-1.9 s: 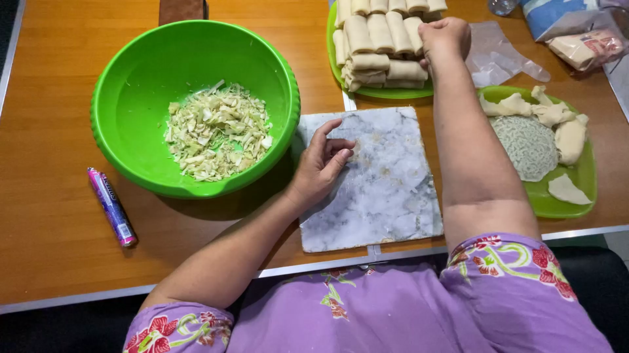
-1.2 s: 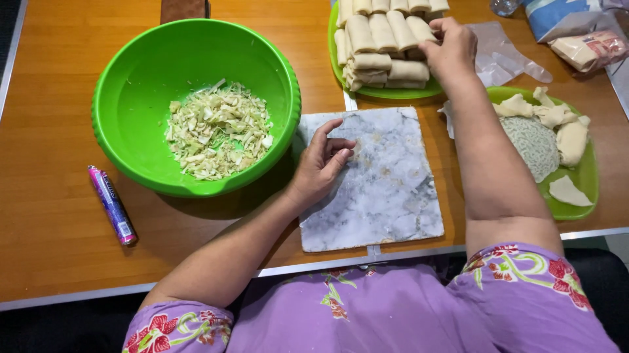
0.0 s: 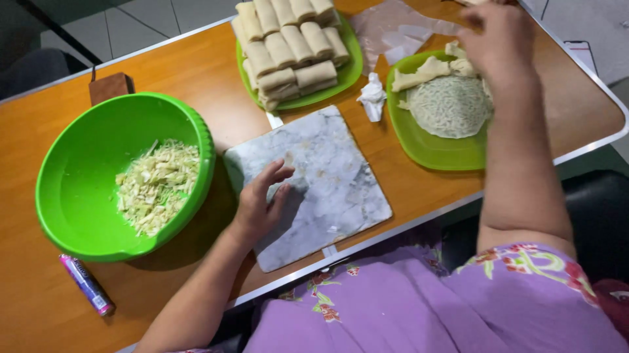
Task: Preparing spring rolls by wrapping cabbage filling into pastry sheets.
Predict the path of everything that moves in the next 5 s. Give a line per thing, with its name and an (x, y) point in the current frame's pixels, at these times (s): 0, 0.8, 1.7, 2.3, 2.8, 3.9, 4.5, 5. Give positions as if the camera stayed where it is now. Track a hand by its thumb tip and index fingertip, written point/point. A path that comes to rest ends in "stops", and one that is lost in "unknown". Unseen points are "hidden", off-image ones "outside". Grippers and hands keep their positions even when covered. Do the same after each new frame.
crumpled pastry sheet: (478, 93) (488, 89) (288, 182) (286, 179) (296, 180) (296, 172) (292, 173) (288, 182)
left hand: (287, 187)/(280, 160) (310, 189)/(312, 160) (273, 174)/(280, 164) (275, 170)/(277, 173) (285, 184)/(282, 163) (296, 214)/(297, 186) (293, 198)/(287, 187) (284, 172)/(282, 169)
right hand: (462, 34)/(467, 12) (485, 90)/(490, 74) (302, 173)/(290, 158) (303, 175)/(300, 169) (311, 156)/(303, 152) (324, 183)/(315, 167) (327, 171)/(314, 164) (300, 165)/(299, 158)

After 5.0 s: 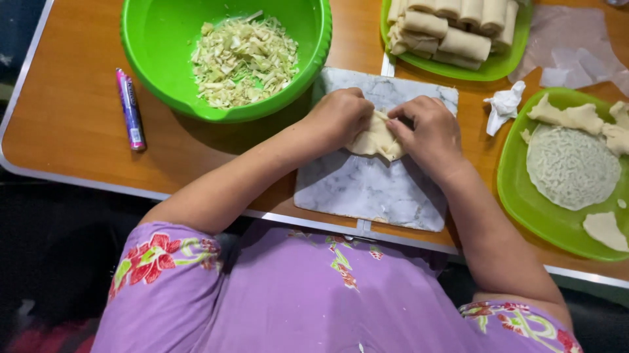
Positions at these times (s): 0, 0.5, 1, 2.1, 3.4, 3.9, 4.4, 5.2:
crumpled pastry sheet: (376, 138) (376, 138) (379, 136) (382, 136) (384, 133) (383, 127) (380, 122) (382, 120)
left hand: (367, 122)/(366, 119) (366, 116)/(366, 114) (371, 124)/(371, 112) (365, 128)/(370, 118) (371, 118)/(371, 106) (370, 127)/(372, 115) (360, 144)/(366, 140) (366, 140)/(366, 133)
right hand: (388, 125)/(392, 118) (391, 127)/(395, 120) (392, 131)/(392, 117) (400, 142)/(394, 130) (402, 132)/(406, 115) (391, 146)/(393, 136) (380, 154)/(381, 147) (373, 152)/(381, 141)

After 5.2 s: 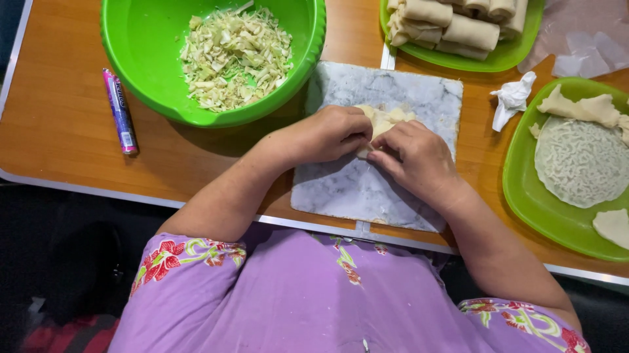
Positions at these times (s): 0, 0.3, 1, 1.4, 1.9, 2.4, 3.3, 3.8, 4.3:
crumpled pastry sheet: (380, 125) (383, 124) (385, 125) (384, 132) (393, 124) (398, 154) (386, 139) (384, 128) (388, 137)
left hand: (364, 146)/(363, 138) (369, 139)/(368, 132) (374, 125)/(382, 116) (374, 122)/(380, 117) (379, 136)/(387, 125) (397, 122)/(397, 132) (391, 117)/(390, 117) (383, 105)/(386, 108) (396, 111)/(397, 103)
right hand: (372, 159)/(379, 147) (381, 145)/(383, 140) (374, 155)/(377, 138) (384, 158)/(383, 149) (400, 142)/(398, 131) (420, 136)/(423, 126) (398, 119)/(401, 118) (407, 117)/(414, 97) (413, 113)/(417, 98)

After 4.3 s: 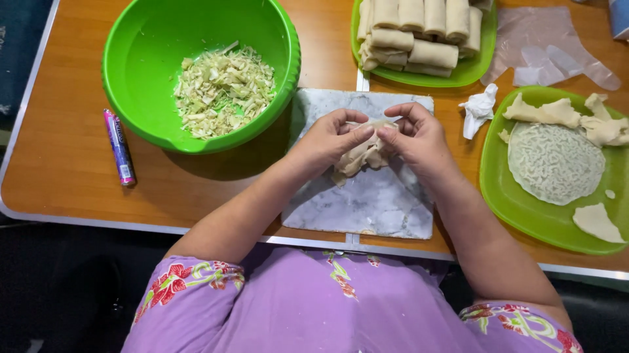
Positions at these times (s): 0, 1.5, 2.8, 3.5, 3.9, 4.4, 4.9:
left hand: (367, 128)/(369, 121) (351, 132)/(355, 124) (363, 125)/(361, 113) (368, 121)/(366, 122) (365, 116)/(365, 117) (358, 115)/(360, 105) (379, 142)/(387, 120)
right hand: (384, 129)/(388, 116) (374, 126)/(378, 108) (380, 120)/(381, 107) (381, 126)/(385, 124) (392, 118)/(393, 114) (398, 116)/(403, 106) (392, 122)/(397, 109)

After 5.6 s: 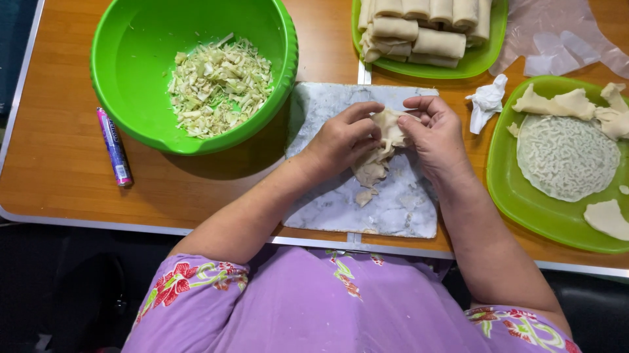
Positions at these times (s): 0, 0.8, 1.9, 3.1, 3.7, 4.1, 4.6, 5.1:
crumpled pastry sheet: (382, 145) (379, 148) (369, 157) (377, 149) (379, 146) (384, 148) (373, 145) (368, 145)
left hand: (379, 145)/(373, 136) (369, 146)/(364, 131) (367, 142)/(373, 133) (367, 150)/(378, 132) (367, 154)/(372, 146) (368, 154)/(375, 142) (349, 178)/(359, 172) (351, 177)/(352, 170)
right hand: (402, 117)/(407, 103) (399, 128)/(399, 121) (379, 152)/(377, 116) (407, 154)/(397, 150) (390, 163)/(388, 152) (408, 168)/(398, 160) (380, 178)/(367, 156) (380, 178)/(379, 170)

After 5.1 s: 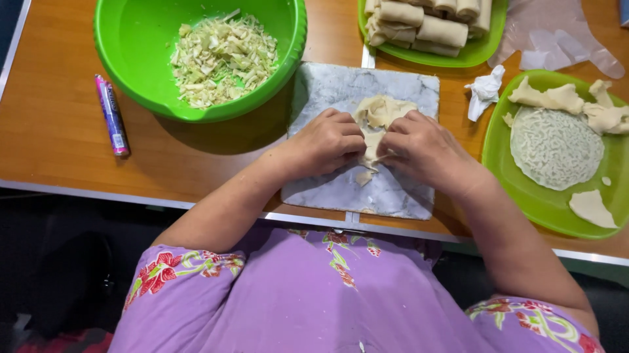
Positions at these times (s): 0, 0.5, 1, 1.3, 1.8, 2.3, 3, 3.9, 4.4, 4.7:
crumpled pastry sheet: (376, 127) (381, 128) (385, 133) stops
left hand: (356, 159)/(359, 151) (364, 166)/(367, 155) (357, 162)/(357, 154) (358, 161)/(355, 151) (371, 163)/(374, 155) (375, 149)/(373, 141) (373, 151)/(371, 142) (364, 167)/(366, 152) (368, 125)/(363, 109) (378, 121)/(370, 109)
right hand: (386, 161)/(386, 152) (389, 163)/(386, 156) (406, 164)/(401, 155) (412, 165)/(405, 157) (410, 151)/(416, 143) (387, 154)/(395, 140) (382, 166)/(397, 145) (424, 130)/(424, 121) (397, 114)/(404, 101) (401, 112)/(404, 108)

